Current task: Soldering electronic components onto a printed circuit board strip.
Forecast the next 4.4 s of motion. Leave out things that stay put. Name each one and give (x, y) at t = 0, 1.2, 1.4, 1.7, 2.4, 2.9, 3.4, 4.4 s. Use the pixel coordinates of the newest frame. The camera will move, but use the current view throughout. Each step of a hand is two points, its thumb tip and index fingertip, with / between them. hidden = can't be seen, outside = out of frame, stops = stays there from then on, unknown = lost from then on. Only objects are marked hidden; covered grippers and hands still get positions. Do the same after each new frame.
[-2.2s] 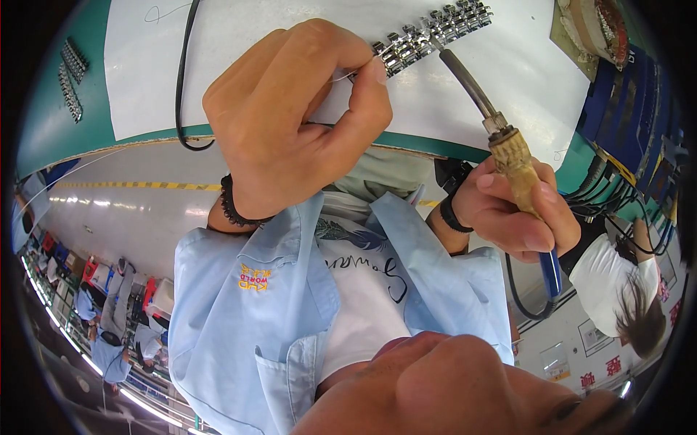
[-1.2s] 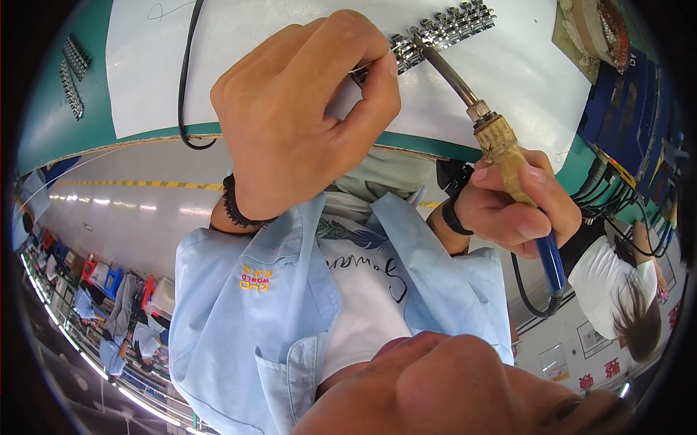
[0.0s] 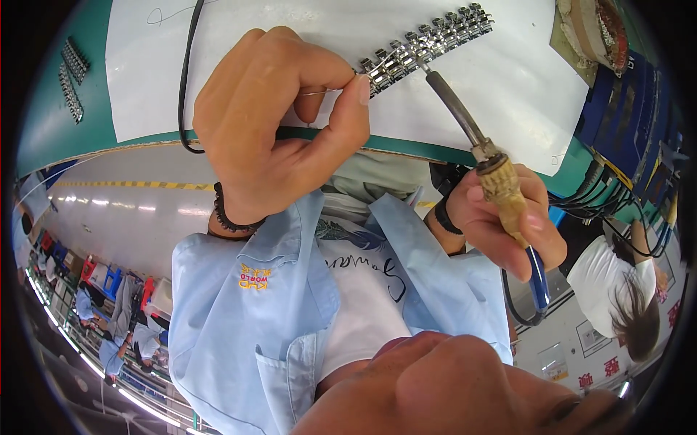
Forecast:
soldering iron with blue handle: (500, 183) (484, 156) (490, 163) (492, 164) (483, 155) (495, 161) (483, 155) (531, 166)
thin solder wire: (327, 91) (343, 87) (342, 88) (341, 88) (342, 84) (341, 87) (344, 81) (334, 65)
left hand: (346, 78)/(335, 82) (354, 74)/(352, 79) (351, 74)/(347, 79) (352, 74)/(345, 79) (354, 72)/(351, 77) (354, 75)/(349, 80) (354, 70)/(354, 74) (356, 75)/(346, 76)
right hand: (504, 292)/(530, 215) (497, 265)/(513, 168) (503, 267)/(520, 177) (508, 272)/(523, 182) (502, 268)/(513, 170) (517, 273)/(527, 180) (506, 269)/(514, 171) (538, 265)/(559, 192)

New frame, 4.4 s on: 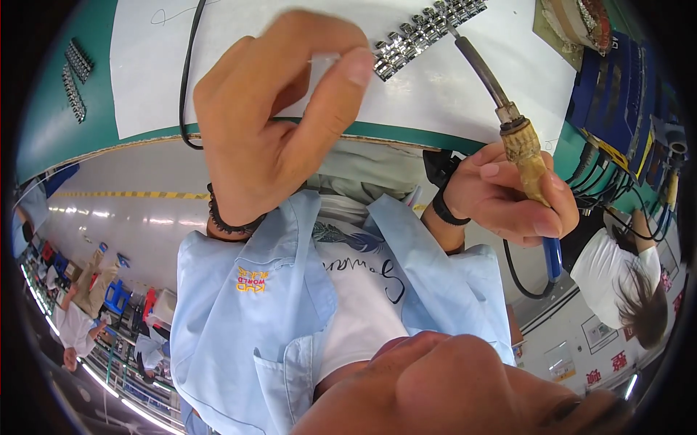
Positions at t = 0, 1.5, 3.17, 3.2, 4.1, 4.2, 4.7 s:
soldering iron with blue handle: (523, 147) (482, 132) (496, 150) (494, 151) (476, 138) stops
thin solder wire: (325, 59) (342, 60) (341, 70) stops
left hand: (345, 67)/(337, 68) (363, 55)/(356, 59) (357, 65)/(352, 70) (358, 67)/(352, 72) (363, 69)/(361, 72) (368, 70)/(363, 76) (359, 64)/(361, 67)
right hand: (539, 247)/(553, 171) (507, 233)/(515, 153) (525, 242)/(532, 173) (524, 245)/(530, 174) (503, 237)/(508, 158) stops

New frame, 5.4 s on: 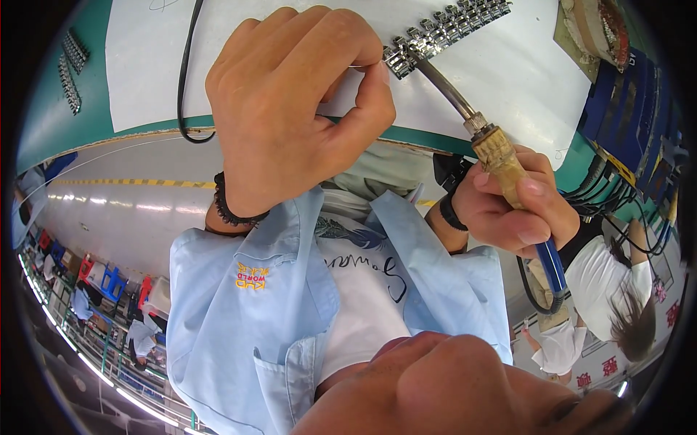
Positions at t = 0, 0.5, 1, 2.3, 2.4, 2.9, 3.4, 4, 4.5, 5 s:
soldering iron with blue handle: (495, 152) (491, 147) (509, 152) (481, 158) (480, 158) (495, 167) (487, 157) (482, 153) (521, 167) (544, 169)
thin solder wire: (357, 67) (362, 62) (332, 59) (344, 68) (345, 68) (344, 74) (347, 71) (351, 65) (361, 73) (364, 77)
left hand: (372, 67)/(373, 70) (377, 63)/(377, 66) (371, 50)/(359, 49) (361, 70)/(348, 70) (365, 66)/(354, 68) (361, 71)/(350, 74) (365, 70)/(352, 74) (366, 65)/(357, 65) (414, 87)/(414, 41) (387, 71)/(394, 33)
right hand: (523, 254)/(529, 175) (525, 246)/(524, 165) (554, 252)/(539, 161) (486, 233)/(507, 179) (478, 226)/(502, 182) (503, 251)/(515, 193) (534, 263)/(509, 189) (532, 266)/(525, 194) (533, 265)/(542, 199) (562, 259)/(566, 205)

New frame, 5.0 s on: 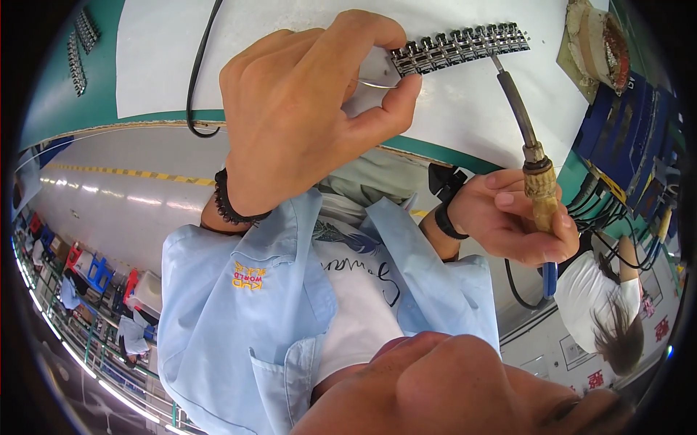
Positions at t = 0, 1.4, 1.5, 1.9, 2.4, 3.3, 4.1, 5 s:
soldering iron with blue handle: (539, 184) (553, 182) (555, 183) (563, 189) (565, 187) (562, 180) stops
thin solder wire: (376, 85) (371, 103) (370, 104) (370, 103) (369, 103) (366, 102) hidden (369, 104)
left hand: (397, 81)/(409, 45) (383, 85)/(398, 41) stops
right hand: (553, 269)/(559, 218) (558, 275)/(573, 222) (557, 274)/(573, 223) (557, 276)/(575, 229) (557, 275)/(577, 229) (547, 272)/(569, 225) (549, 271)/(569, 226) (561, 263)/(577, 216)

